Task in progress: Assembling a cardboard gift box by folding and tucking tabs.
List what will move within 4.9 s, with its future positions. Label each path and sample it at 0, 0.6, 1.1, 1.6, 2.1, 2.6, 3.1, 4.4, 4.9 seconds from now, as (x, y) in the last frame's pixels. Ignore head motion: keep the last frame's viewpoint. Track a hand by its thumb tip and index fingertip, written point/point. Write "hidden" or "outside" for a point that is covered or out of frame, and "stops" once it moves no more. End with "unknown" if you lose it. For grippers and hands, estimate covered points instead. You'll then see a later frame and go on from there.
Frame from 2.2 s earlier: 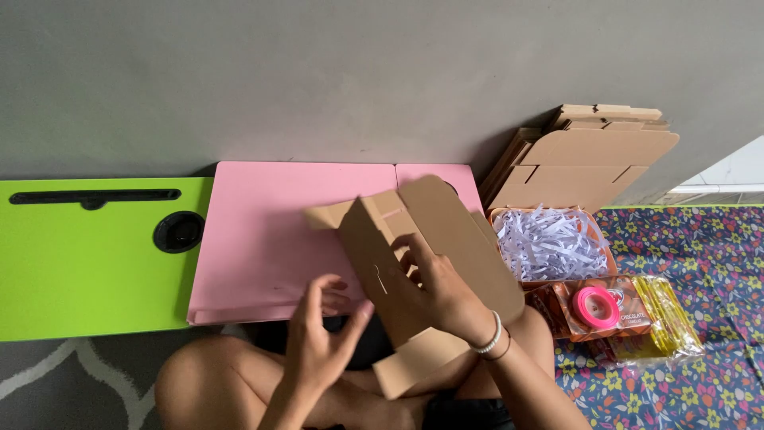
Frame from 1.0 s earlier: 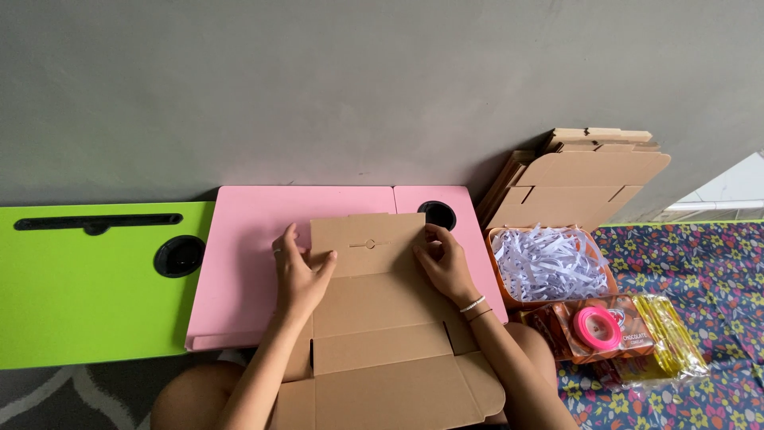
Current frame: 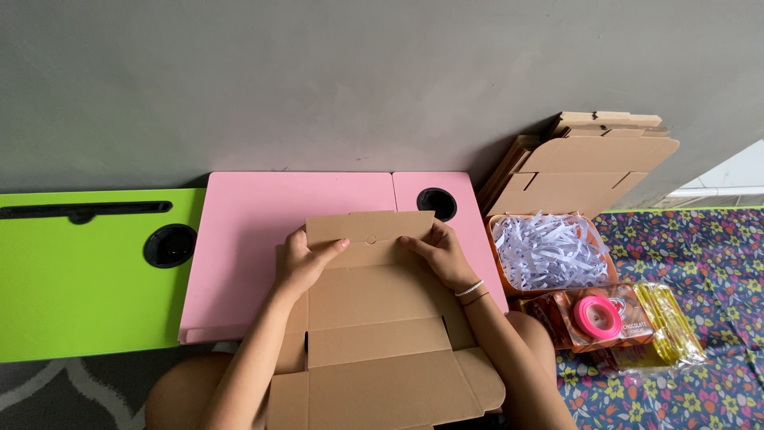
left hand: (352, 244)/(339, 237) (336, 245)/(335, 232) (334, 244)/(333, 228) (332, 244)/(335, 234) (327, 256)/(335, 244) (337, 259)/(334, 232) (338, 251)/(338, 244) stops
right hand: (403, 241)/(410, 230) (421, 242)/(420, 226) (420, 240)/(418, 225) (418, 239)/(416, 231) (421, 236)/(413, 230) (414, 244)/(414, 225) (408, 242)/(416, 227) stops

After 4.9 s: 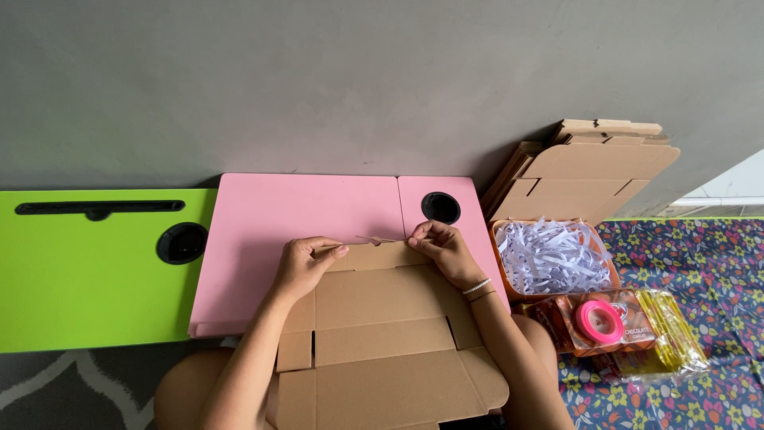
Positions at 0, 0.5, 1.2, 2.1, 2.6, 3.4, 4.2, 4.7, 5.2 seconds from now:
brown cardboard gift box: (383, 327) (383, 327) (384, 326) (382, 321) (382, 316) (340, 299) (374, 284) (357, 287) (347, 267)
small cardboard cutout scrap: (376, 239) (375, 236) (403, 208) (443, 230) (473, 246) stops
left hand: (344, 251)/(346, 249) (355, 273)/(347, 243) (341, 243)/(331, 236) (329, 229)/(315, 255) (310, 226)/(297, 208) (357, 410)/(330, 384) (298, 267)/(295, 237) (294, 357)/(247, 356) (305, 331)/(302, 306)
right hand: (408, 243)/(412, 236) (401, 235)/(393, 228) (414, 217)/(410, 213) (439, 250)/(446, 236) (419, 229)/(418, 233) (431, 244)/(428, 252) (433, 356)/(448, 315) (399, 378)/(432, 330) (407, 333)/(402, 292)

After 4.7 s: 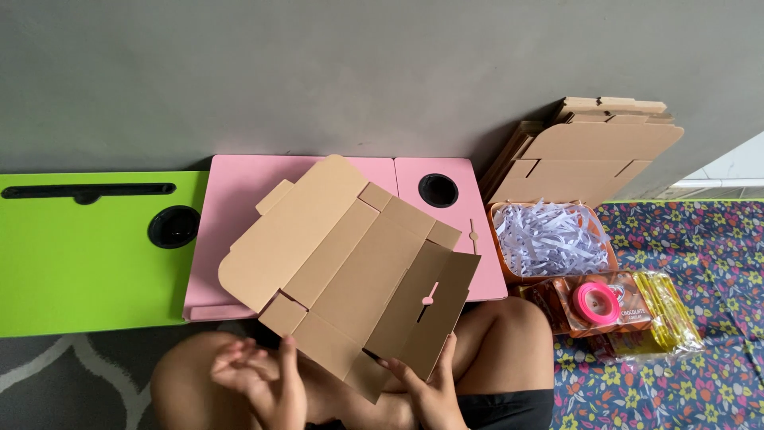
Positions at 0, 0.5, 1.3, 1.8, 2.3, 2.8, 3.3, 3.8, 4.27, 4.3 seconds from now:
brown cardboard gift box: (352, 275) (341, 255) (351, 256) (357, 259) (361, 260) (361, 253) (356, 238) (358, 234) (361, 259) (361, 259)
left hand: (287, 344)/(239, 343) (298, 319)/(295, 294) (313, 286)/(299, 271) (299, 283)/(302, 287) (282, 287)/(279, 273) (296, 262)/(298, 253) (312, 242)/(275, 214) (305, 241)/(276, 208) (317, 244)/(303, 216) (316, 246)/(306, 212)
right hand: (393, 366)/(427, 318) (400, 322)/(396, 280) (399, 252)/(411, 218) (426, 240)/(419, 222) (451, 249)/(438, 221) (410, 323)/(382, 301) (397, 283)/(394, 267) (377, 292)/(382, 222) (373, 294)/(379, 252) (373, 293)/(380, 253)

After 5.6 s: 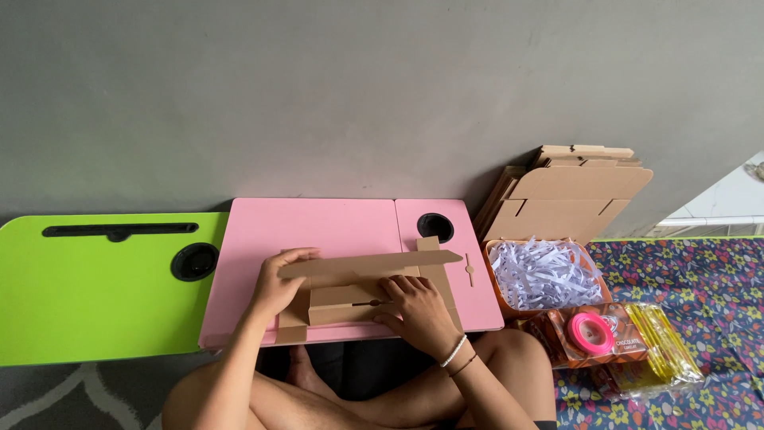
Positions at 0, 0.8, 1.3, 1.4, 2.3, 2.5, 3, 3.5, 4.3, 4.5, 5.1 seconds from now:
left hand: (309, 278)/(321, 254) (291, 289)/(319, 248) (310, 271)/(316, 244) (311, 270)/(316, 245) (307, 235)/(284, 232) (373, 284)/(358, 252) (386, 326)/(373, 268) stops
right hand: (376, 320)/(380, 286) (379, 317)/(380, 313) (374, 319)/(379, 279) (377, 320)/(382, 278) (396, 378)/(398, 361) (418, 357)/(417, 341) (453, 302)/(454, 283) (460, 296)/(445, 274) (411, 334)/(413, 231) (401, 322)/(405, 246) (398, 326)/(406, 240)

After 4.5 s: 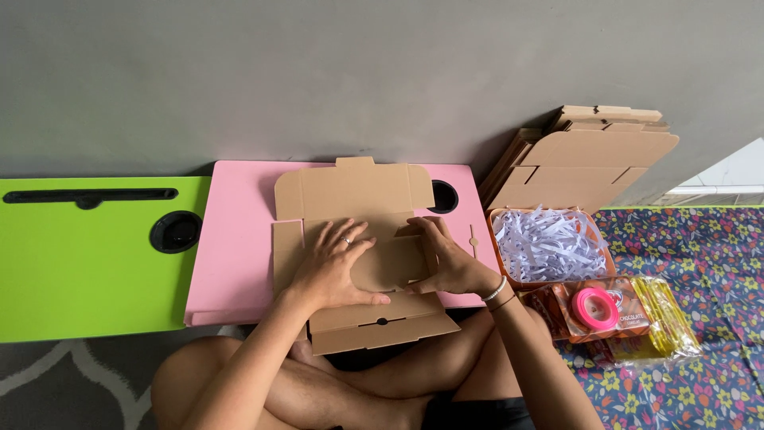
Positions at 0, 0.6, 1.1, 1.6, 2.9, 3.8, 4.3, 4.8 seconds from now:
left hand: (389, 304)/(374, 241) (388, 302)/(373, 242) (388, 302)/(374, 240) (325, 229)/(311, 211) (280, 327)/(299, 315) (309, 308)/(254, 216) (345, 309)/(312, 232) (357, 305)/(325, 230)
right hand: (406, 298)/(410, 218) (402, 303)/(411, 211) (412, 240)/(408, 219) (403, 246)/(406, 218) (402, 258)/(408, 217) (399, 258)/(406, 217) (399, 258)/(406, 218) (411, 239)/(410, 213)

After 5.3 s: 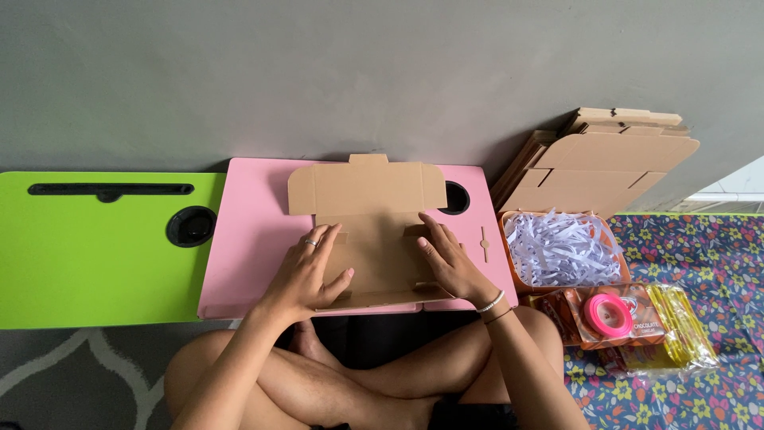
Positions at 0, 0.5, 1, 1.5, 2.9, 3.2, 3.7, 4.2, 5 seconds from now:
left hand: (348, 272)/(340, 226) (343, 275)/(337, 226) (341, 262)/(331, 251) (310, 292)/(336, 257) (336, 285)/(334, 263) (334, 286)/(332, 258) (329, 334)/(332, 334) (322, 323)/(284, 280) (314, 275)/(314, 252)
right hand: (419, 239)/(421, 214) (426, 245)/(421, 217) (419, 249)/(421, 238) (418, 249)/(420, 235) (439, 250)/(436, 226) (454, 259)/(440, 243) (457, 275)/(440, 255) (442, 289)/(441, 262) (453, 271)/(434, 258)

